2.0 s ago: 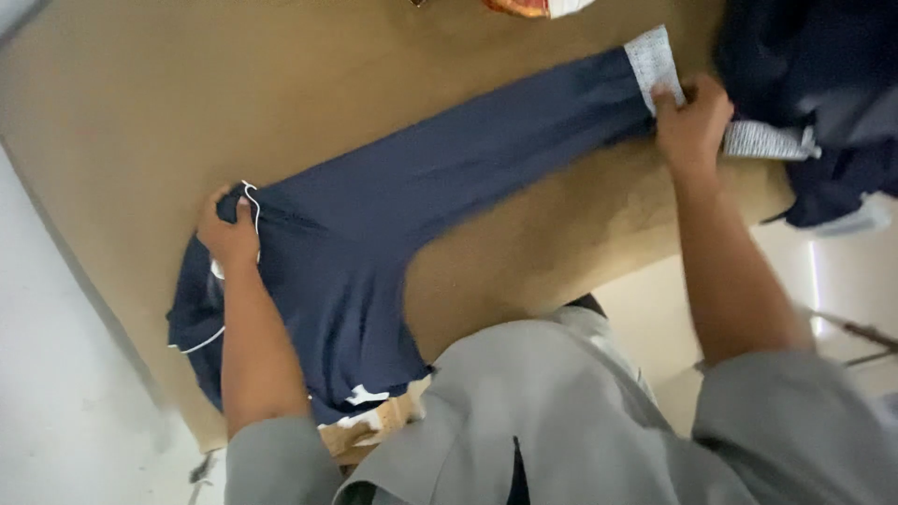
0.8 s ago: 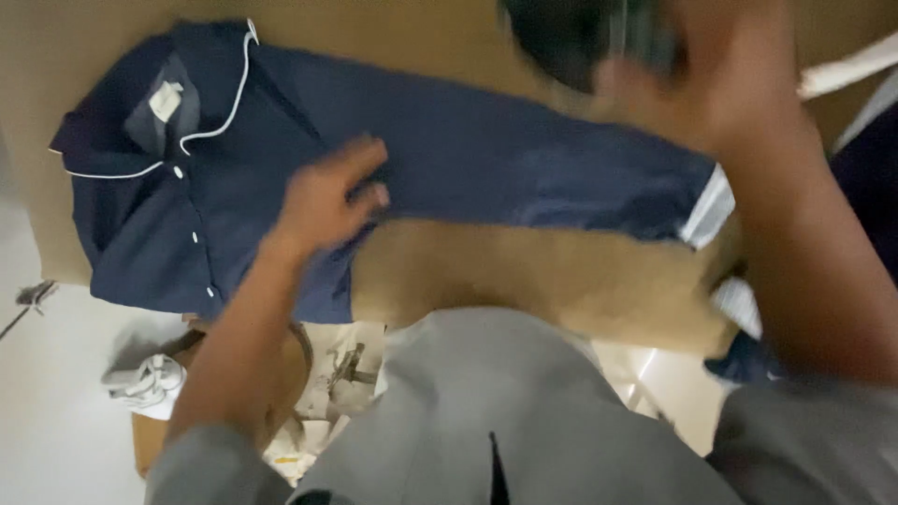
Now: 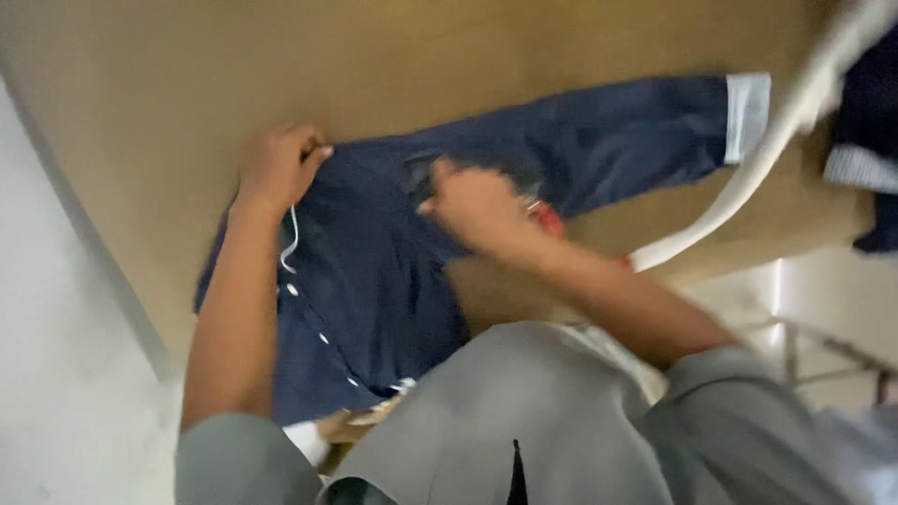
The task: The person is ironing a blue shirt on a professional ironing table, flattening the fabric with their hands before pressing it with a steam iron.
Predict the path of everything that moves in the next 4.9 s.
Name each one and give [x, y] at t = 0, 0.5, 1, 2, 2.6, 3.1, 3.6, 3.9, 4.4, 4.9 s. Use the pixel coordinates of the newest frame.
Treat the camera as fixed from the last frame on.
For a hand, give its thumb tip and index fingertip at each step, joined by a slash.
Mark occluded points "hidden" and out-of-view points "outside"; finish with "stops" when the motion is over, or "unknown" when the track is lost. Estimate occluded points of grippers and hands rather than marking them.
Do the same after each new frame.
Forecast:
navy blue shirt with white trim: [372, 252] [354, 234] [353, 255] [371, 251] [377, 253] [358, 264] [363, 277] [341, 331] [578, 292] [559, 144]
black steam iron with hose: [463, 189] [490, 148] [428, 181] [588, 191] [588, 146] [693, 147] outside outside outside hidden
left hand: [329, 153]/[318, 151] [301, 155]/[294, 137] [335, 284]/[331, 278] [416, 307]/[400, 259] [430, 308]/[419, 297] [448, 297]/[405, 288] [471, 302]/[434, 282] [429, 355]/[422, 342] [388, 396]/[384, 381] [259, 426]/[250, 422]
right hand: [425, 207]/[455, 180] [476, 137]/[502, 126] [388, 188]/[409, 162] [568, 244]/[555, 211] [560, 180]/[562, 141] [673, 164]/[671, 125] [319, 63]/[294, 26] [196, 311]/[200, 292] unknown

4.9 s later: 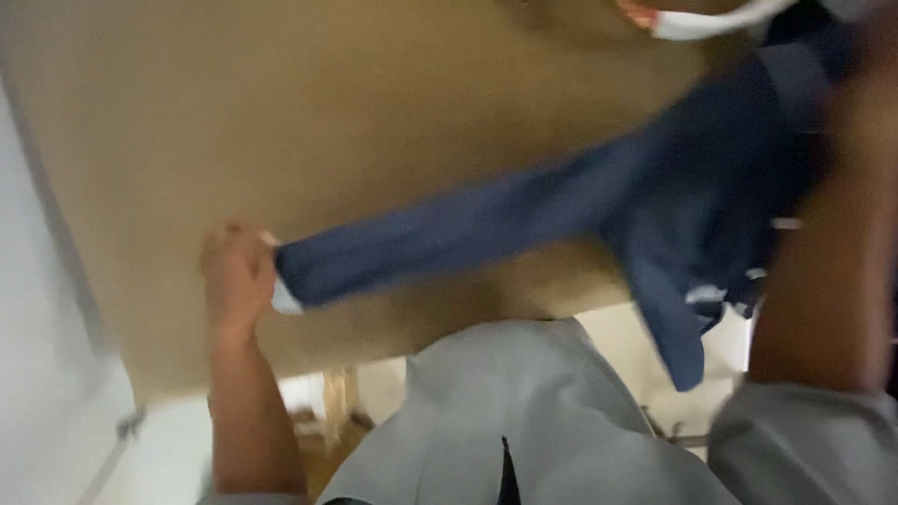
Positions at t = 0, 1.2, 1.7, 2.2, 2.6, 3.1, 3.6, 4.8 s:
navy blue shirt with white trim: [695, 196] [776, 305] [790, 324] [746, 301] [785, 326] [787, 294] [787, 308] [770, 252]
left hand: [271, 244]/[265, 235] [422, 178]/[394, 117] [383, 226]/[377, 168] [415, 177]/[382, 129] [398, 198]/[407, 145] [401, 137]/[360, 111] [398, 185]/[381, 149] [400, 167]/[372, 145]

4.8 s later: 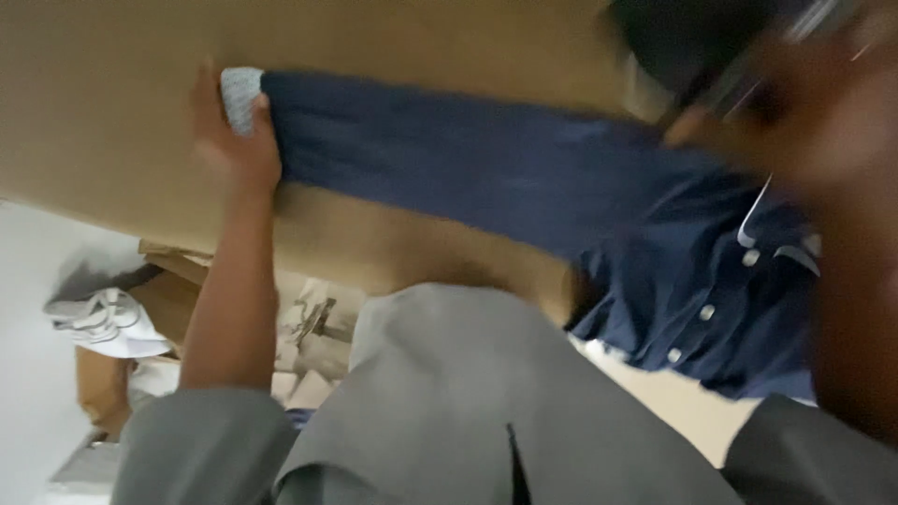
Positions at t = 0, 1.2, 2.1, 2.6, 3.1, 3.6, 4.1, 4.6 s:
navy blue shirt with white trim: [659, 245] [520, 338] [520, 338] [595, 244] [654, 280] [654, 280] [654, 280] [669, 250]
black steam iron with hose: [716, 49] [325, 99] [186, 158] [607, 156] [344, 129] [283, 147] [629, 152] [828, 69]
left hand: [257, 94]/[208, 65] [244, 181]/[178, 123] [24, 261]/[5, 237] [274, 127]/[271, 109] [198, 114]/[193, 97] [256, 306]/[277, 301] [470, 248]/[474, 240] [421, 128]/[410, 114]
right hand: [672, 130]/[738, 75] [304, 80]/[359, 86] [156, 195]/[181, 163] [586, 149]/[644, 127] [315, 135]/[362, 108] [240, 174]/[264, 145] [598, 137]/[638, 131] [691, 127]/[706, 93]

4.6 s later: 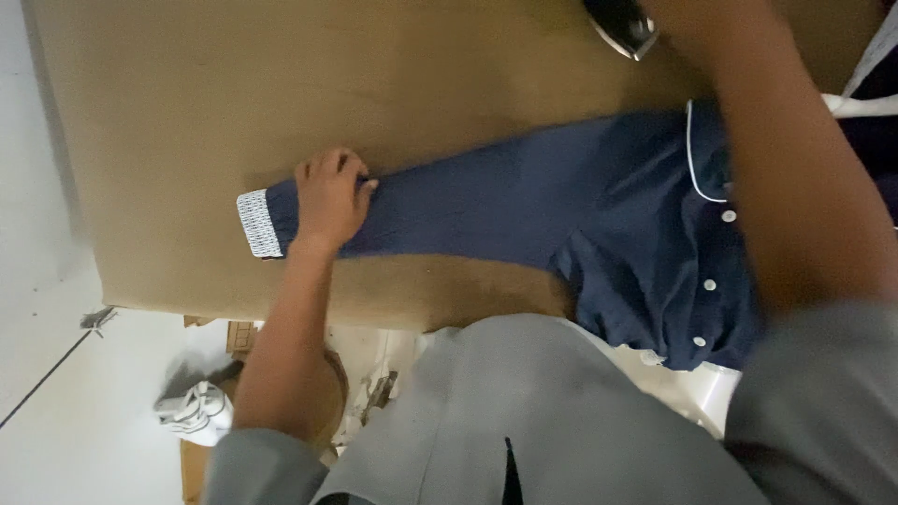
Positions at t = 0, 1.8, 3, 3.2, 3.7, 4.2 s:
navy blue shirt with white trim: [638, 231] hidden [472, 293] [469, 293] [473, 256] [463, 270]
black steam iron with hose: [622, 25] hidden hidden outside stops
right hand: [539, 104]/[556, 77] [621, 291]/[661, 272] [588, 225]/[605, 202] [611, 218]/[636, 213] [682, 281]/[706, 294] [714, 191]/[716, 173]

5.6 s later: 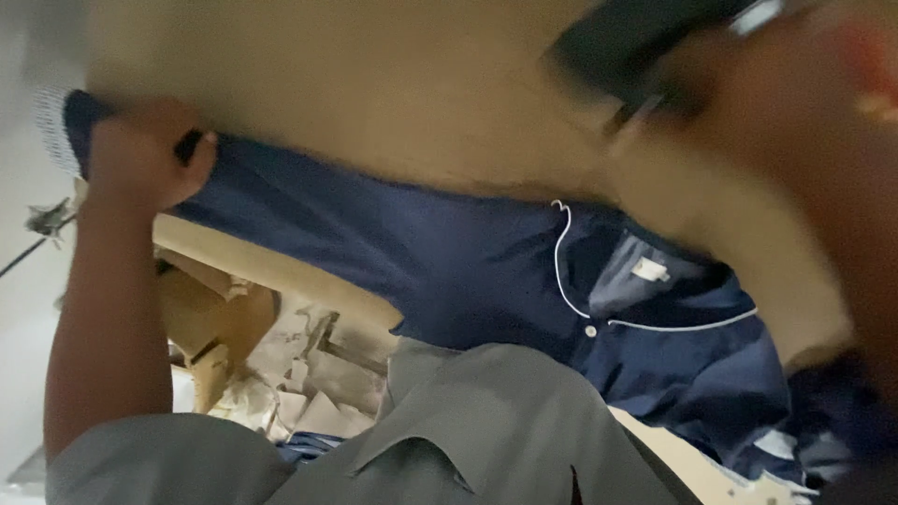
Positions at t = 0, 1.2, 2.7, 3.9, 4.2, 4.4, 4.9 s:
navy blue shirt with white trim: [540, 295] [541, 328] [532, 319] [557, 319] [556, 332] [551, 330] [583, 387]
black steam iron with hose: [652, 56] [584, 249] [603, 264] [618, 197] [665, 159] [657, 268] [639, 295]
left hand: [206, 141]/[200, 132] [487, 324]/[495, 307] [333, 172]/[327, 162] [467, 306]/[475, 305] [454, 314]/[459, 301] [453, 313]/[460, 291] [551, 302]/[554, 288]
right hand: [588, 196]/[636, 120] [557, 231]/[605, 201] [558, 270]/[597, 244] [570, 185]/[616, 148] [608, 154]/[667, 136] [602, 254]/[653, 236] [613, 261]/[656, 254]

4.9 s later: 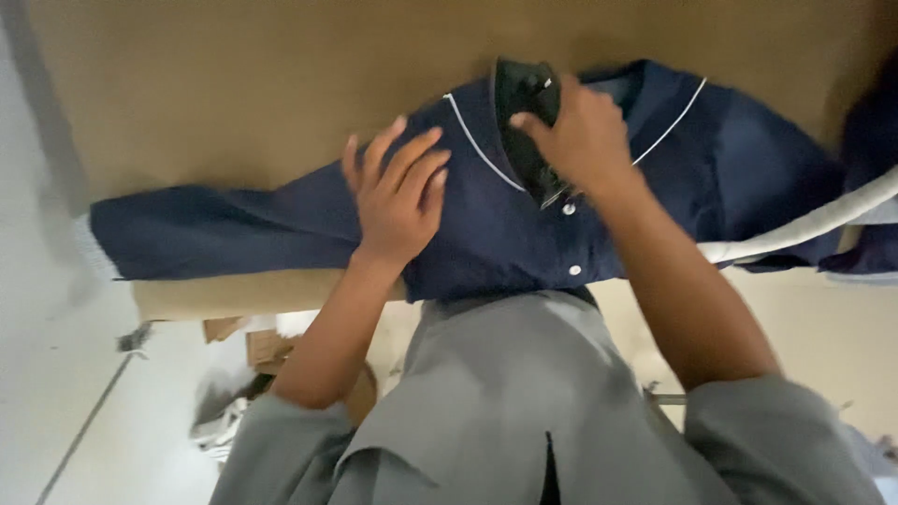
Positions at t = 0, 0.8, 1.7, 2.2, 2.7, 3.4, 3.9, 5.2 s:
navy blue shirt with white trim: [526, 231] [523, 226] [538, 213] [558, 224] [570, 208] [541, 219] [599, 212] [626, 213]
black steam iron with hose: [533, 126] [490, 109] [496, 47] [527, 109] [503, 96] [493, 84] [652, 73] [870, 26]
left hand: [440, 171]/[443, 161] [370, 270]/[340, 240] [506, 226]/[511, 216] [539, 221]/[526, 204] [566, 223]/[557, 215] [528, 237]/[514, 220] [591, 229]/[583, 219] [657, 91]/[648, 65]
right hand: [513, 122]/[553, 94] [468, 96]/[507, 68] [471, 62]/[516, 54] [488, 125]/[514, 91] [465, 95]/[487, 66] [464, 103]/[480, 63] [649, 93]/[668, 49] unknown

